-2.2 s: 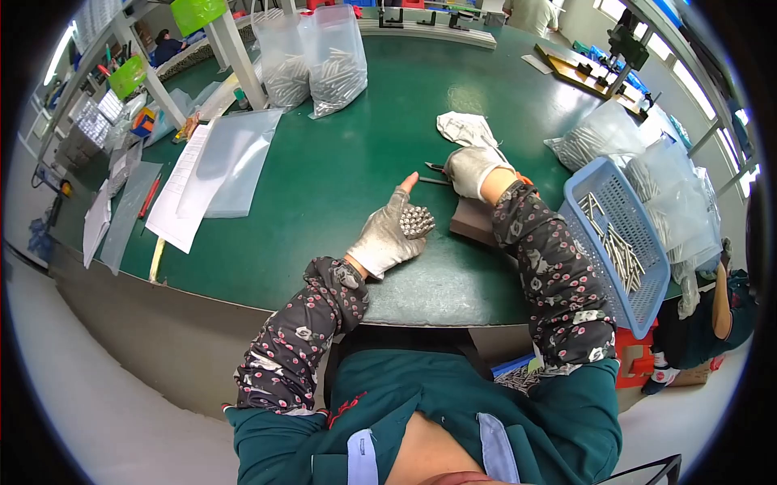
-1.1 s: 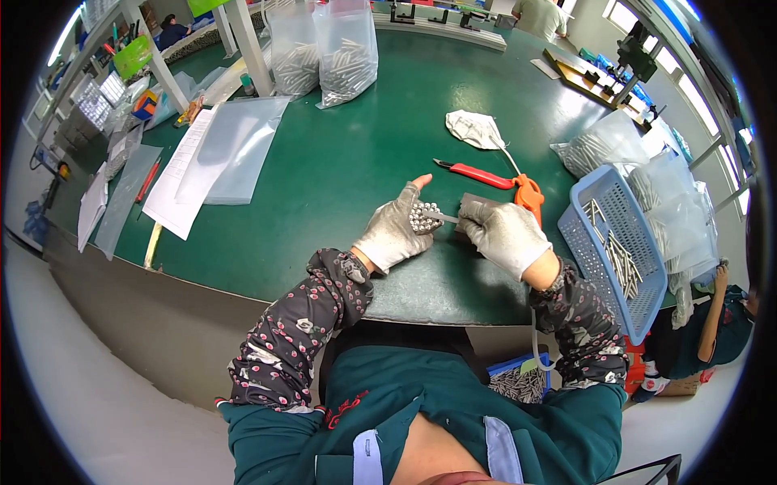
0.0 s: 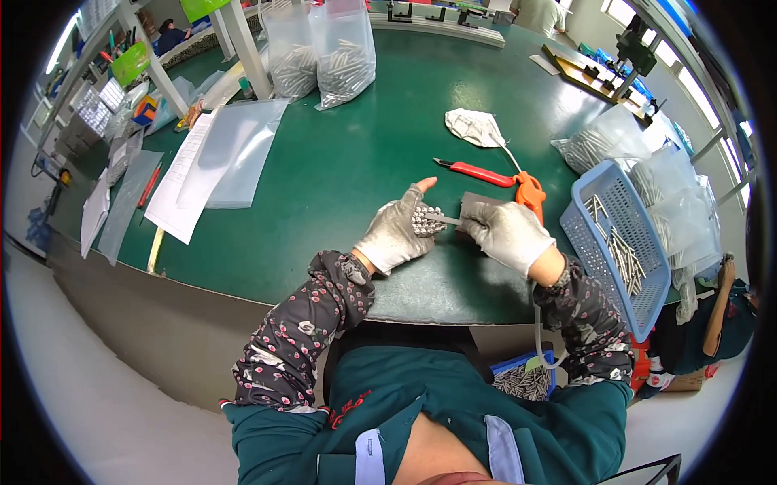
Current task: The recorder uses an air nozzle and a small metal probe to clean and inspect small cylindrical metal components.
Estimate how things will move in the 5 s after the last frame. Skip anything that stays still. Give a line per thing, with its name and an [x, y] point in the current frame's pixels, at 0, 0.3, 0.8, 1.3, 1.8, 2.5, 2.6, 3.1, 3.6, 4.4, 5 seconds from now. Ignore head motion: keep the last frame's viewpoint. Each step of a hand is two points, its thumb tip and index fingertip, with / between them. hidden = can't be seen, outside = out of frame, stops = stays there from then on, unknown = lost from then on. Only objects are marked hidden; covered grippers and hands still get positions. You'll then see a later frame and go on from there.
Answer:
thin flat metal file: [452, 221] [449, 218] [453, 207] [452, 215] [449, 211] [438, 213] [456, 192] [437, 214] [448, 206] [440, 228] [449, 209]
right hand: [468, 222]/[470, 224] [467, 216]/[466, 219] [470, 209]/[470, 206] [472, 213]/[467, 210] [469, 209]/[464, 210] [454, 210]/[451, 209] [466, 196]/[465, 194] [460, 203]/[457, 204] [462, 202]/[459, 203] [458, 215]/[454, 216] [467, 201]/[465, 199]

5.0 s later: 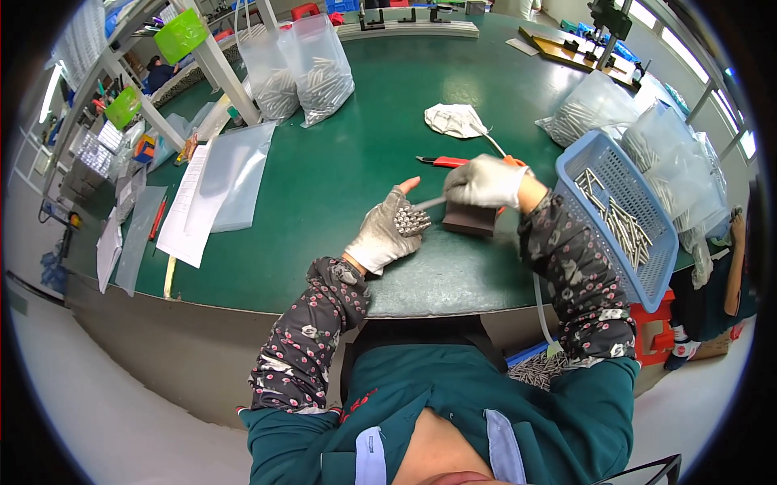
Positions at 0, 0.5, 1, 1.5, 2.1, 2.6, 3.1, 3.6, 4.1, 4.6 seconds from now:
thin flat metal file: [435, 202] [428, 204] [452, 178] [433, 158] [419, 183] stops
dark brown sanding block: [470, 217] [470, 217] [470, 217] [470, 217] [461, 214] [440, 185] [443, 187] [446, 187] [447, 185] [432, 185]
left hand: [416, 241]/[416, 180] [417, 241]/[416, 180] [416, 244]/[416, 181] [416, 245]/[415, 210] [416, 243]/[411, 210] [419, 237]/[413, 183] [423, 248]/[411, 184] [420, 243]/[411, 182] [421, 240]/[406, 175] [419, 242]/[401, 172]
right hand: [454, 192]/[453, 191] [452, 192]/[451, 189] [465, 173]/[466, 172] [451, 160]/[440, 150] [460, 237]/[455, 190] [436, 206]/[438, 171] [443, 205]/[442, 171] [446, 206]/[445, 175] [446, 199]/[446, 167] [435, 203]/[433, 171]

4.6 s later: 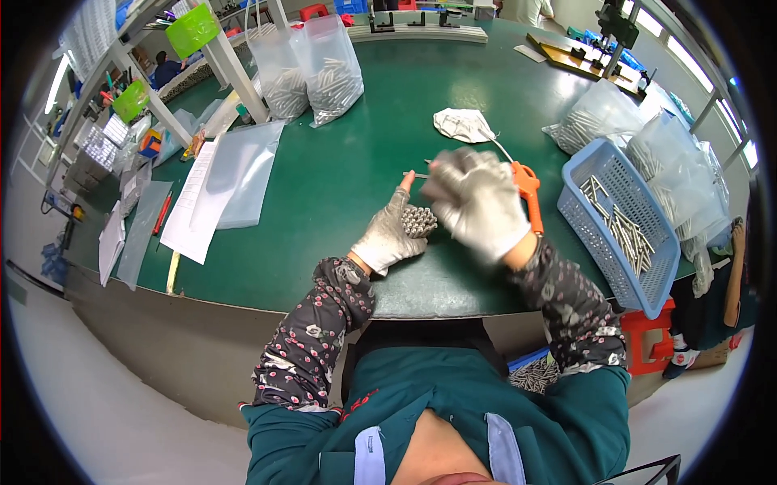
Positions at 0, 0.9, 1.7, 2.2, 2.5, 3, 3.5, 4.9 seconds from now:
bundle of small metal cylinders: [418, 222] [420, 221] [399, 223] [398, 218] [398, 217] [399, 217] [399, 218] hidden
dark brown sanding block: [442, 186] [453, 183] [474, 203] [474, 203] [474, 203] [474, 203] [474, 203] [403, 228]
left hand: [426, 242]/[409, 171] [425, 244]/[403, 166] [412, 254]/[408, 197] [415, 244]/[401, 187] [416, 245]/[397, 180] [421, 245]/[399, 176] [412, 240]/[397, 175] [412, 232]/[397, 182]
right hand: [444, 203]/[442, 172] [444, 203]/[449, 183] [398, 239]/[403, 211] [397, 232]/[403, 204] [397, 233]/[404, 203] [402, 234]/[407, 204] [415, 231]/[407, 203] [420, 241]/[418, 198]

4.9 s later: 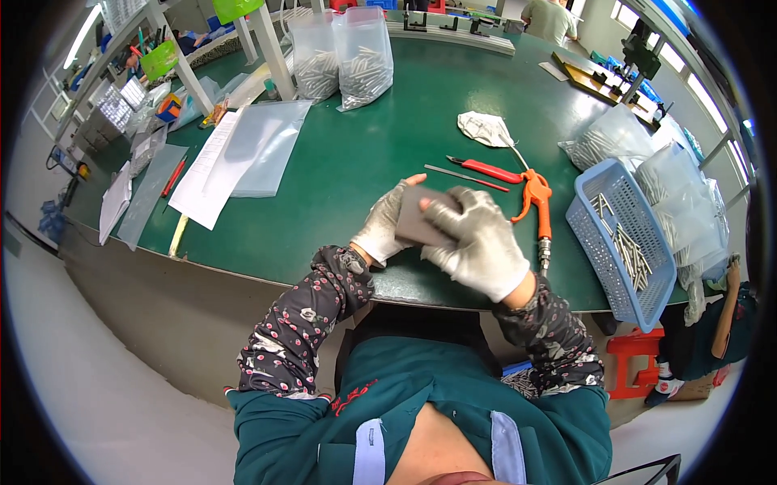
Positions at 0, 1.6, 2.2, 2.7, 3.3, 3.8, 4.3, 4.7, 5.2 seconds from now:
dark brown sanding block: [425, 217] [445, 185] [483, 189] stops
orange air blow gun: [537, 190] [537, 190] [537, 190] [548, 186] [579, 231] [528, 283] [526, 278] [526, 279] [529, 284]
left hand: [427, 226]/[419, 176] [430, 229]/[415, 169] [431, 239]/[430, 172] [428, 241]/[437, 174] [427, 240]/[433, 174] [431, 240]/[434, 217] stops
right hand: [439, 232]/[442, 191] [453, 198]/[456, 176] [534, 194]/[551, 186] [549, 221]/[556, 225] [570, 282]/[539, 263] [526, 322]/[530, 313] [519, 317]/[522, 307] [520, 316]/[524, 308] [528, 316]/[532, 311]

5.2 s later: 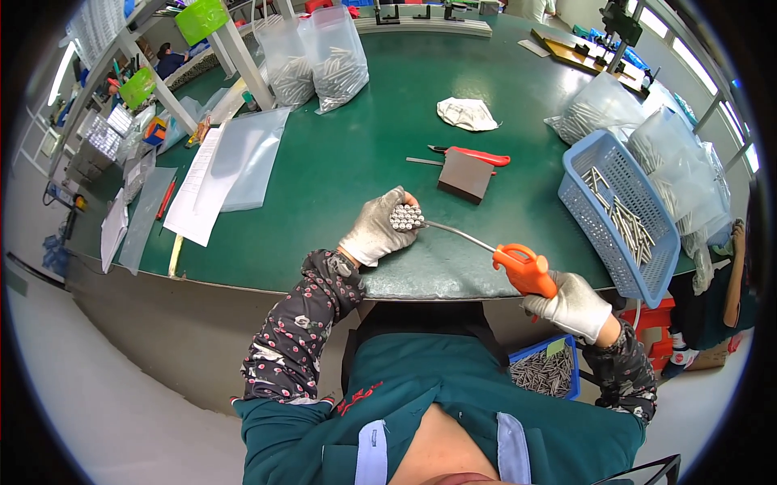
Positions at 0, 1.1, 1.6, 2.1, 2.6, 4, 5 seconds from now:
bundle of small metal cylinders: [407, 218] [407, 217] [407, 216] [407, 218] [407, 215] [385, 211] [385, 212]
orange air blow gun: [523, 268] [505, 249] [499, 263] [517, 256] [522, 266] [519, 163] [519, 163]
left hand: [419, 233]/[413, 210] [417, 234]/[414, 191] [417, 236]/[414, 202] [418, 236]/[413, 207] [418, 234]/[411, 207] [401, 235]/[389, 184] [407, 238]/[392, 182]
right hand: [524, 302]/[530, 296] [505, 292]/[510, 279] [502, 293]/[504, 283] [515, 291]/[516, 284] [523, 300]/[527, 293] [393, 222]/[394, 197] [392, 228]/[394, 198]

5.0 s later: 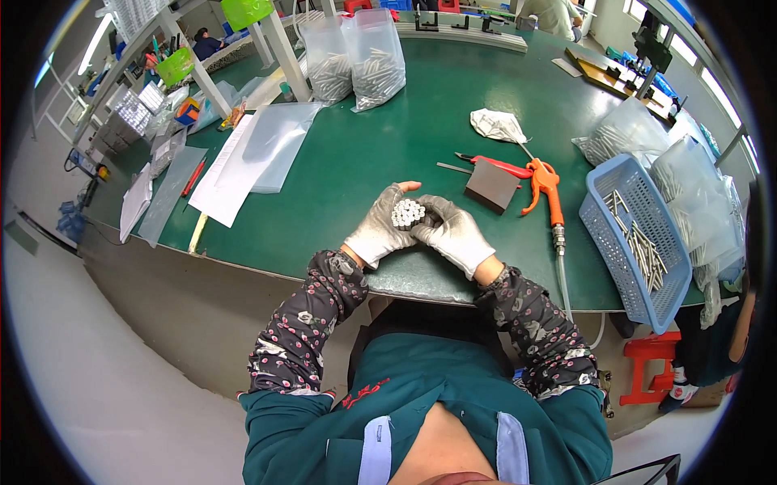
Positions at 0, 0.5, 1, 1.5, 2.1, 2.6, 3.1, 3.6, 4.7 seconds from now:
bundle of small metal cylinders: [408, 213] [409, 214] [394, 226] [404, 280] [416, 345] [402, 337] [400, 336] [381, 353] [427, 306]
left hand: [427, 241]/[418, 185] [428, 227]/[419, 185] [406, 225]/[400, 197] [375, 249]/[368, 208] [439, 373]/[412, 312] [422, 351]/[396, 321] [419, 347]/[391, 319] [403, 356]/[388, 338] [265, 177]/[257, 176]
right hand: [413, 229]/[418, 201] [390, 225]/[414, 189] [376, 231]/[385, 208] [407, 210]/[412, 209] [413, 315]/[404, 320] [396, 321]/[386, 323] [392, 321]/[380, 326] [376, 327]/[362, 332] [407, 271]/[409, 286]

